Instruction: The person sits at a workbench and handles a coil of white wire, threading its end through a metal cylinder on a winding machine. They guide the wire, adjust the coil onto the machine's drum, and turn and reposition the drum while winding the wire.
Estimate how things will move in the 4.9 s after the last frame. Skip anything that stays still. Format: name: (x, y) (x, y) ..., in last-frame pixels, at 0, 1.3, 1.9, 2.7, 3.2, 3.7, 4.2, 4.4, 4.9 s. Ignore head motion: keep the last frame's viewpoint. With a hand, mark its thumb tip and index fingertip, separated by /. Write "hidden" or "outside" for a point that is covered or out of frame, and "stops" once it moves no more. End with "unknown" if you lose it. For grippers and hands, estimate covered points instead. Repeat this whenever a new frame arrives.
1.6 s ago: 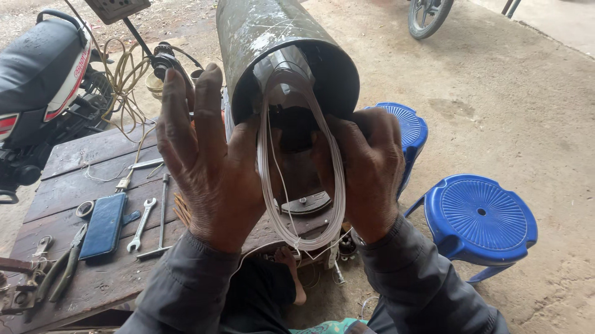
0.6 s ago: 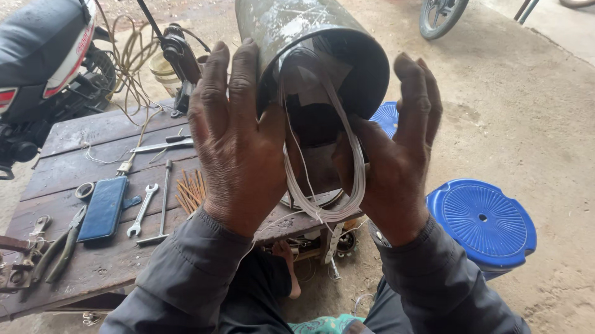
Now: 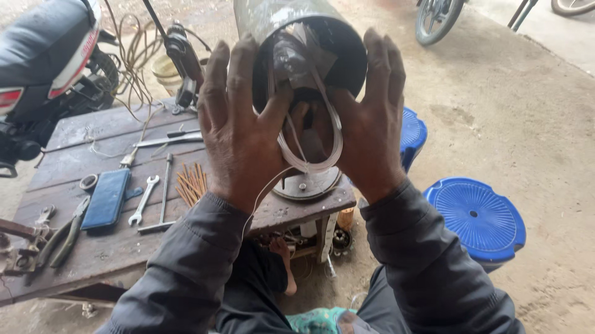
grey metal cylinder (motor stator housing): (299, 42) (300, 55) (303, 55) (309, 71) (313, 64) (315, 57) (317, 56) (312, 57) (326, 58)
rusty swivel cradle of the winding stand: (309, 144) (304, 156) (304, 156) (304, 156) (304, 156) (304, 156) (304, 156) (306, 154) (337, 145)
small white wire coil with loose ends: (305, 107) (300, 117) (301, 100) (304, 112) (299, 91) (295, 94) (296, 82) (294, 84) (332, 78)
left hand: (302, 107)/(282, 93) (286, 108)/(270, 76) (279, 99)/(275, 84) (279, 130)/(277, 101) (295, 125)/(285, 105) (288, 103)/(274, 77) (283, 92)/(284, 76) (285, 117)/(280, 86) (179, 104)/(176, 77)
right hand: (309, 99)/(324, 83) (316, 108)/(330, 99) (314, 98)/(330, 93) (326, 109)/(345, 106) (310, 134)/(314, 109) (317, 94)/(311, 81) (309, 96)/(308, 87) (323, 110)/(311, 94) (384, 97)/(404, 87)

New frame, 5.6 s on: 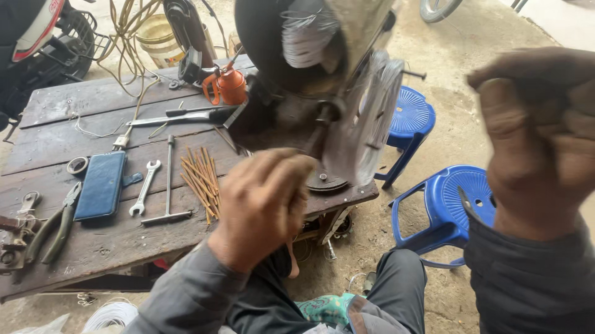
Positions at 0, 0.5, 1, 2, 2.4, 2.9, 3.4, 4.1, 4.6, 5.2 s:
grey metal cylinder (motor stator housing): (311, 37) (322, 27) (331, 30) (339, 16) (336, 9) (334, 17) (334, 15) (337, 29) (328, 34) (322, 21)
rusty swivel cradle of the winding stand: (284, 121) (327, 141) (331, 144) (334, 144) (334, 144) (330, 139) (330, 139) (330, 139) (330, 141) (325, 136)
small white wire coil with loose ends: (307, 42) (330, 36) (340, 61) (339, 76) (333, 66) (336, 75) (335, 75) (352, 64) (344, 47) (337, 49)
large bundle of white wire coils: (372, 116) (386, 123) (386, 123) (381, 141) (381, 141) (381, 141) (381, 141) (381, 141) (381, 129) (387, 132)
folded translucent guide sheet with brown stain: hidden (353, 36) (353, 36) (347, 34) (342, 27) (346, 24) (347, 14) (352, 30) stops
left hand: (309, 173)/(307, 158) (353, 76)/(343, 40) (353, 96)/(350, 81) (326, 98)/(332, 79) (321, 99)/(321, 98) (313, 86)/(323, 72) (320, 84)/(338, 26) (324, 82)/(328, 66) (328, 59)/(325, 60) (325, 73)/(319, 61)
right hand: (498, 87)/(501, 79) (396, 15)/outside unknown

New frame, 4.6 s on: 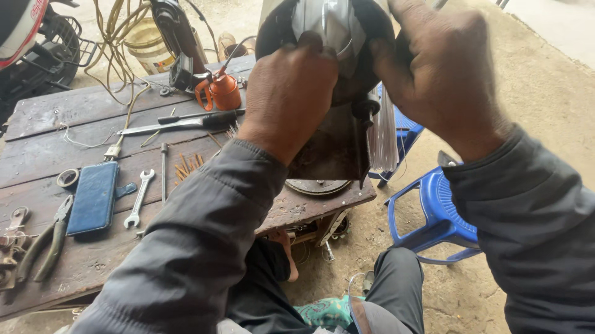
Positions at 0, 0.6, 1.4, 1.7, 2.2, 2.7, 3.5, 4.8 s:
grey metal cylinder (motor stator housing): (324, 39) (317, 26) (321, 36) (312, 31) (335, 34) (337, 44) (341, 72) (336, 19)
rusty swivel cradle of the winding stand: (330, 147) (325, 142) (375, 132) (371, 131) (376, 131) (376, 131) (376, 131) (338, 137)
small white wire coil with loose ends: (339, 51) (333, 54) hidden hidden hidden hidden (345, 67) hidden
folded translucent guide sheet with brown stain: (351, 39) (351, 39) hidden hidden (379, 83) (323, 247) (196, 178) hidden
left hand: (323, 63)/(321, 65) (322, 78)/(316, 66) (358, 68)/(356, 30) (351, 69)/(351, 33) (348, 61)/(349, 56) (356, 124)/(357, 93) (34, 100)/(63, 107) (331, 53)/(315, 61)
right hand: (384, 41)/(374, 6) (374, 54)/(384, 9) (394, 19)/(399, 24) (380, 17)/(385, 17) (384, 70)/(409, 71) (379, 255)/(381, 254) (274, 186)/(278, 188) (366, 69)/(354, 59)

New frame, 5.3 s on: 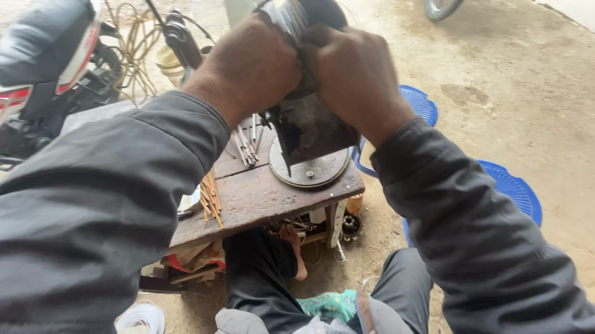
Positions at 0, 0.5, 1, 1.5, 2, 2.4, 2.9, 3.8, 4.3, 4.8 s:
grey metal cylinder (motor stator housing): (293, 23) (298, 28) (298, 30) (306, 23) (286, 32) (284, 34) (293, 34) (304, 27) (305, 26) (297, 35)
rusty swivel cradle of the winding stand: (311, 128) (318, 130) (315, 126) (321, 127) (326, 110) (324, 125) (323, 128) (296, 90) (332, 114) (302, 131)
small white wire coil with loose ends: hidden hidden hidden hidden (291, 57) (288, 56) (292, 56) (312, 58) (323, 60) (289, 71)
large bundle of white wire coils: hidden hidden hidden hidden hidden hidden hidden (298, 137) (256, 100) (241, 85)
folded translucent guide sheet with brown stain: (284, 17) (284, 24) (294, 23) (306, 100) (319, 182) (158, 122) (182, 141) (184, 154) stops
left hand: (279, 65)/(265, 73) (271, 74)/(254, 83) (276, 64)/(269, 60) (281, 78)/(272, 80) (272, 245)/(252, 245) (165, 145)/(155, 162) (253, 136)/(241, 116) (174, 99)/(166, 89) (296, 114)/(245, 27) (279, 86)/(242, 38)
right hand: (320, 61)/(311, 63) (319, 57)/(311, 61) (325, 58)/(316, 59) (324, 55)/(317, 51) (322, 57)/(312, 52) (334, 68)/(318, 55) (340, 89)/(319, 69) (579, 83)/(580, 74) (395, 82)/(402, 70) (328, 102)/(312, 65)

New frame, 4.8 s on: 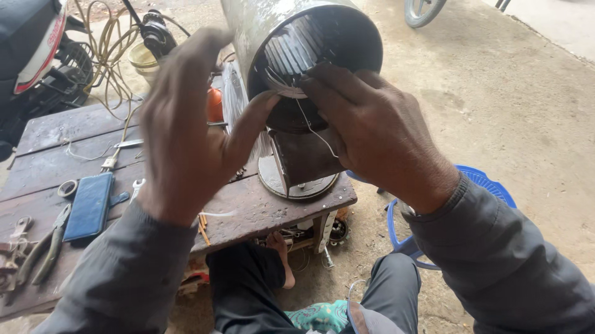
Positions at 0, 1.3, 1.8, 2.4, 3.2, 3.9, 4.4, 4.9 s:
grey metal cylinder (motor stator housing): (302, 51) (295, 31) (297, 41) (290, 43) stops
rusty swivel cradle of the winding stand: (307, 153) (316, 145) (325, 153) (305, 144) stops
small white wire coil with loose ends: (288, 85) (306, 106) (306, 98) (305, 88) stops
large bundle of white wire coils: (234, 97) (238, 85) (229, 99) (243, 116) stops
thin wooden wedge stick: hidden hidden hidden (201, 214) (196, 197) (329, 213) (359, 205) (382, 103)
left hand: (278, 102)/(240, 51) (287, 146)/(286, 127) (323, 143)/(321, 121) (208, 217)/(204, 201) (199, 162)/(199, 157) (281, 224)/(288, 214) (303, 219)/(309, 200) (344, 246)/(336, 230)
right hand: (327, 117)/(312, 79) (319, 118)/(321, 99) (351, 111)/(343, 90) (346, 248)/(346, 229) (324, 253)/(324, 236) (365, 222)/(368, 203) (405, 203)/(406, 195) (392, 112)/(389, 112)

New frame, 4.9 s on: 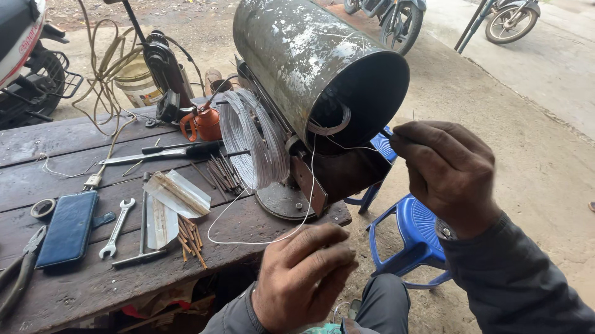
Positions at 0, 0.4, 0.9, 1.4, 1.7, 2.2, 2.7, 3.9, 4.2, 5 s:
grey metal cylinder (motor stator housing): (321, 63) (321, 63) (321, 63) (321, 63) (321, 63) (321, 63) (321, 63) (321, 63) (321, 63) (311, 73)
rusty swivel cradle of the winding stand: (335, 172) (335, 172) (335, 172) (335, 172) (335, 172) (335, 172) (335, 172) (335, 172) (335, 172) (312, 181)
large bundle of white wire coils: (253, 139) (253, 139) (253, 139) (253, 139) (253, 139) (253, 139) (253, 139) (253, 139) (253, 139) (251, 164)
short dark wedge stick: hidden hidden hidden hidden hidden (223, 170) (196, 196) (274, 273) (285, 248) (335, 138)
thin dark wooden stick: hidden hidden hidden hidden hidden hidden (217, 193) (173, 211) (173, 211) hidden
left hand: (356, 267)/(350, 252) (354, 272)/(348, 255) (346, 272)/(347, 258) (329, 291)/(317, 285) (239, 254)/(235, 251) (251, 180)/(236, 167) (214, 188)/(196, 176) (243, 282)/(241, 272) (159, 263)/(158, 240) (238, 141)/(270, 112)
right hand: (395, 142)/(394, 143) (362, 125)/(354, 115) (366, 140)/(356, 116) (361, 143)/(348, 105) (363, 135)/(350, 98) (379, 213)/(378, 198) (384, 224)/(384, 214) (297, 280)/(291, 264) (470, 257)/(452, 229) (341, 154)/(353, 155)

